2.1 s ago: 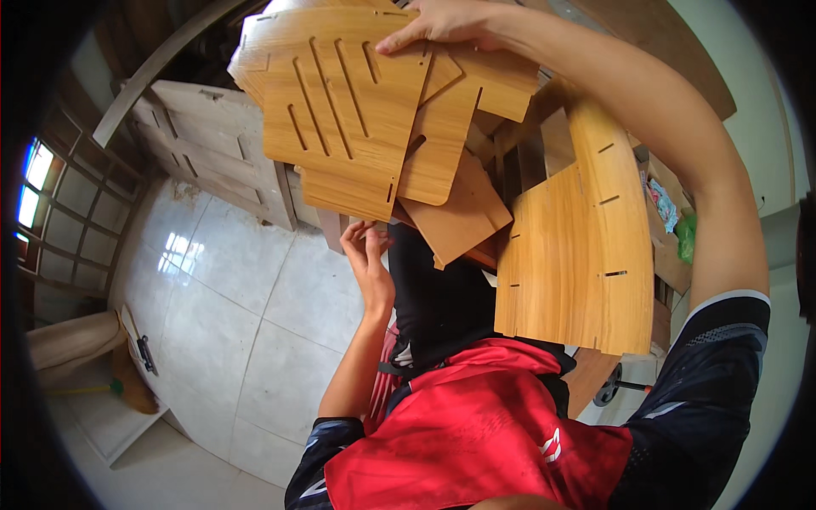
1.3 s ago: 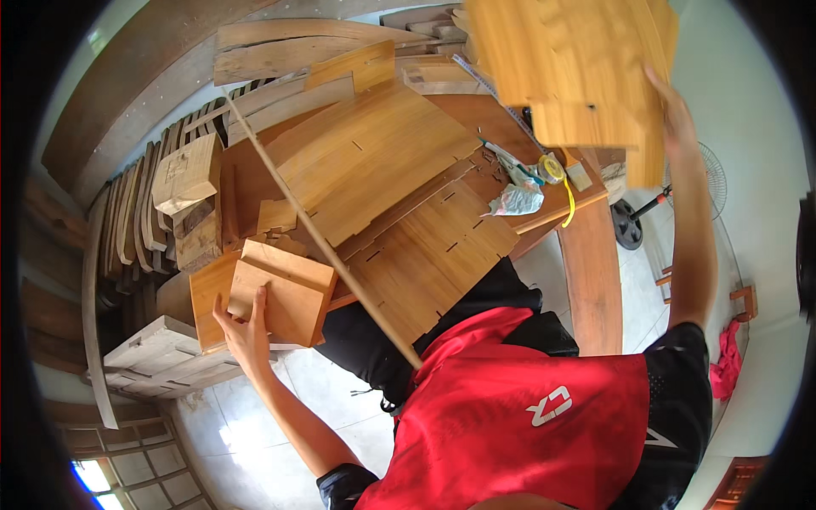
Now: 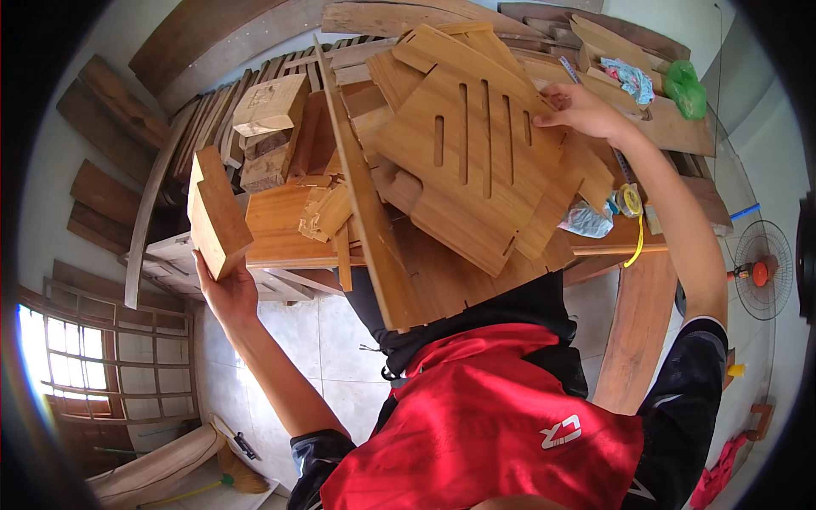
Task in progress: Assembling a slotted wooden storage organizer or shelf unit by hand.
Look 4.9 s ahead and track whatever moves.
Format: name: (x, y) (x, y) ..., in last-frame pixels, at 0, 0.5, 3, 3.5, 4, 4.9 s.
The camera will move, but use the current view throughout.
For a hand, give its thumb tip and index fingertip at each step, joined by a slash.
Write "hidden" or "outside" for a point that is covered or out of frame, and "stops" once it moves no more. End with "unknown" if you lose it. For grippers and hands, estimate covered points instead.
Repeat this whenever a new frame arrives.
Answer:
stack of slotted wooden panels: (478, 153) (491, 190) (473, 169) stops
smooth stepped wooden block: (217, 214) (210, 208) hidden (572, 25) (606, 95) (592, 69)
pale chipped wooden block: (270, 106) (270, 106) (270, 106) (270, 106) (270, 106) (252, 93)
right hand: (535, 121)/(536, 99) (513, 130)/(506, 104) (584, 89)/(575, 61) (616, 20)/(602, 21) (625, 92)/(624, 95) (544, 9)/outside

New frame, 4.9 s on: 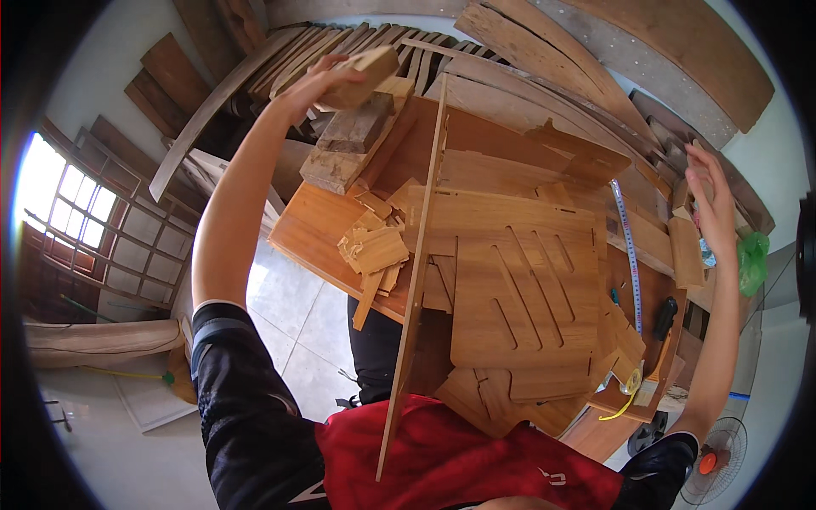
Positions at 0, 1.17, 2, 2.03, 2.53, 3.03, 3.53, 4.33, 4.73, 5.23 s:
pale chipped wooden block: (357, 76) (696, 248) stops
dark gray-brown wooden block: (356, 125) hidden (397, 42) (432, 35) (712, 141) (695, 233) (699, 239) (707, 250) stops
long rough yellowish wooden block: (342, 161) (342, 161) (342, 161) (342, 161) (342, 161) (342, 161) (371, 118) (654, 55) (578, 35) (630, 152)
left hand: (358, 83)/(346, 60) (323, 124)/(306, 91) (383, 78)/(376, 7) (413, 71)/outside (551, 53)/outside (322, 149)/(308, 126) (379, 145)/(337, 114) (546, 18)/outside (359, 9)/outside (309, 180)/(306, 157)
right hand: (687, 171)/(686, 149) (711, 251)/(712, 247) (683, 139)/(694, 90) (671, 137)/(685, 76) (697, 174)/(731, 112) (692, 228)/(708, 219) (679, 184)/(697, 150) unknown

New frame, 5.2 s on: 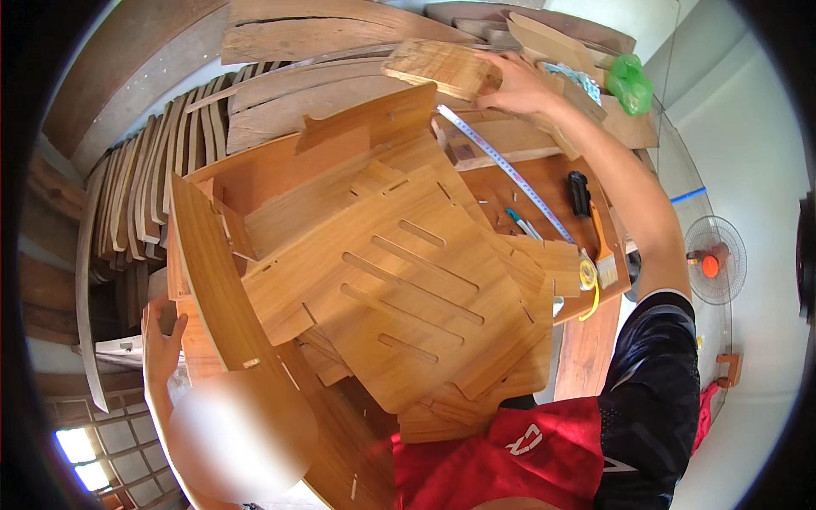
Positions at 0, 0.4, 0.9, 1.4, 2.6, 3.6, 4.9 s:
long rough yellowish wooden block: (441, 69) (490, 113) (504, 115) (515, 140) stops
smooth reddish-brown wooden block: (195, 239) (198, 236) (200, 233) (173, 236) (530, 70) (520, 122) (520, 122)
partly assembled wooden shelf unit: (255, 319) (255, 319) (255, 319) (255, 319) (255, 319) (255, 319) (322, 380)
left hand: (179, 318)/(163, 299) (206, 278)/(184, 248) (224, 259)/(171, 250) (181, 257)/(148, 253) unknown
right hand: (476, 107)/(478, 54) (497, 150)/(528, 110) (516, 138)/(529, 119) (523, 91)/(533, 65) (541, 136)/(563, 40) (486, 243)/(478, 194) (457, 332)/(446, 239)

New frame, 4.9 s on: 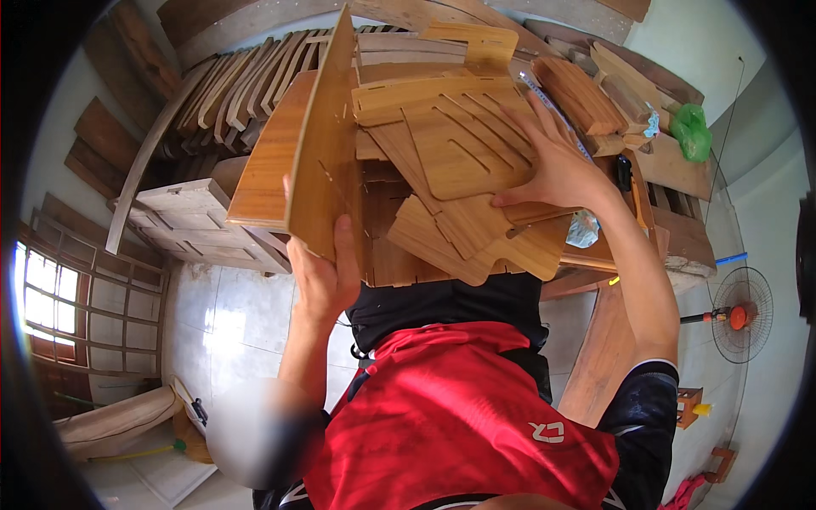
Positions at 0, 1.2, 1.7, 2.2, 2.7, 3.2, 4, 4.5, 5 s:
stack of slotted wooden panels: (469, 159) (537, 187) (724, 159) hidden (166, 122) (282, 118) (347, 85) stops
partly assembled wooden shelf unit: (376, 178) (415, 159) (415, 159) (415, 159) (415, 159) (415, 159) (415, 159) (394, 158) (394, 158)
left hand: (337, 224)/(316, 188) (480, 238)/(464, 216) (695, 293)/(652, 253) unknown
right hand: (501, 197)/(508, 112) (604, 204)/(615, 185) (781, 258)/(793, 239) unknown

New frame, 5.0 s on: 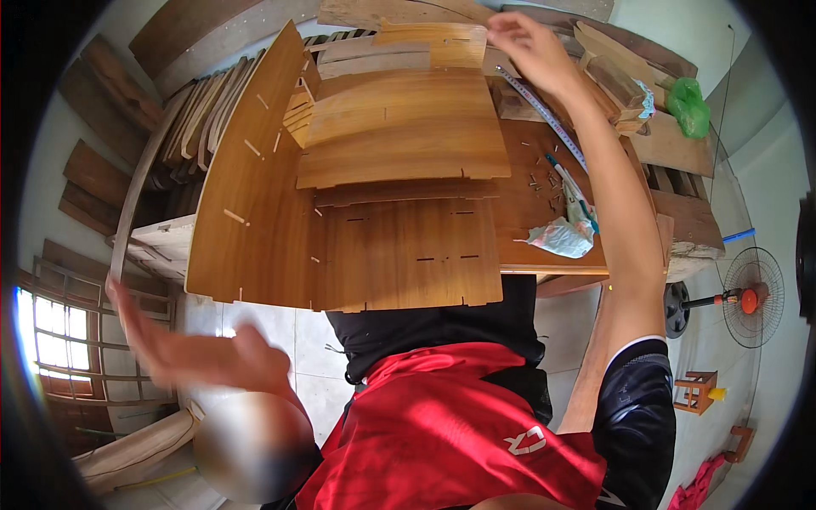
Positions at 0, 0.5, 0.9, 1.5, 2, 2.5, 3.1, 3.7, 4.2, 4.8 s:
L-shaped slotted wooden piece: (446, 42) (432, 46) (431, 44) (422, 45) (462, 22) (491, 152) (472, 256) (439, 253) (442, 248) (446, 245)
teal and white toothbrush: (571, 189) (571, 189) (571, 189) (571, 189) (571, 189) (571, 189) (571, 189) (571, 189) (571, 189) (596, 181)
left hand: (243, 302)/(128, 273) (456, 131)/(428, 94) (448, 182)/(473, 120) (432, 173)/(472, 127) (439, 181)/(476, 134) (416, 181)/(393, 155) (424, 269)/(443, 248) (420, 279)/(415, 228) (386, 284)/(371, 238) (389, 277)/(378, 253)
right hand: (485, 36)/(488, 26) (440, 32)/(442, 30) (432, 31)/(436, 36) (424, 26)/(427, 34) outside (517, 140)/(516, 140) (542, 223)/(550, 210) (613, 209)/(619, 201) (579, 196)/(583, 191) (617, 193)/(619, 181)

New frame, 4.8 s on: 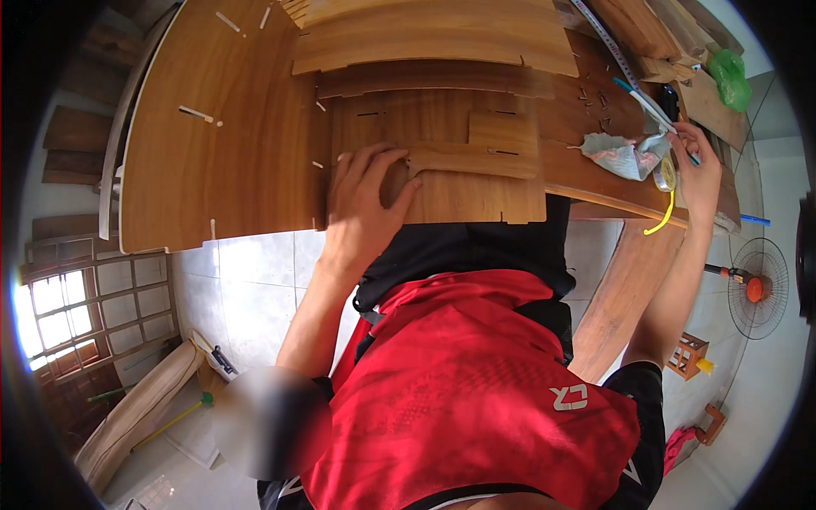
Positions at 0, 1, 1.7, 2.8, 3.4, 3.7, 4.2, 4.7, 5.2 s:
L-shaped slotted wooden piece: (485, 150) (489, 164) (487, 152) (501, 170) (492, 161) (495, 157) (491, 135) (494, 135) (500, 149)
teal and white toothbrush: (655, 117) (514, 208) (508, 226) (572, 201) (593, 178) (615, 195) (513, 157) (514, 156) (522, 169)
left hand: (412, 184)/(400, 153) (429, 183)/(426, 136) (416, 175)/(421, 151) (457, 189)/(454, 147) (468, 175)/(462, 165) (469, 170)/(467, 161) (468, 162)/(469, 138) (480, 163)/(471, 142) (490, 187)/(481, 150)
right hand: (673, 138)/(676, 126) (486, 200)/(497, 204) (483, 217)/(489, 209) (547, 196)/(555, 174) (578, 181)/(586, 154) (579, 164)/(586, 174) (515, 164)/(531, 153) (503, 160)/(533, 123) (509, 183)/(545, 111)

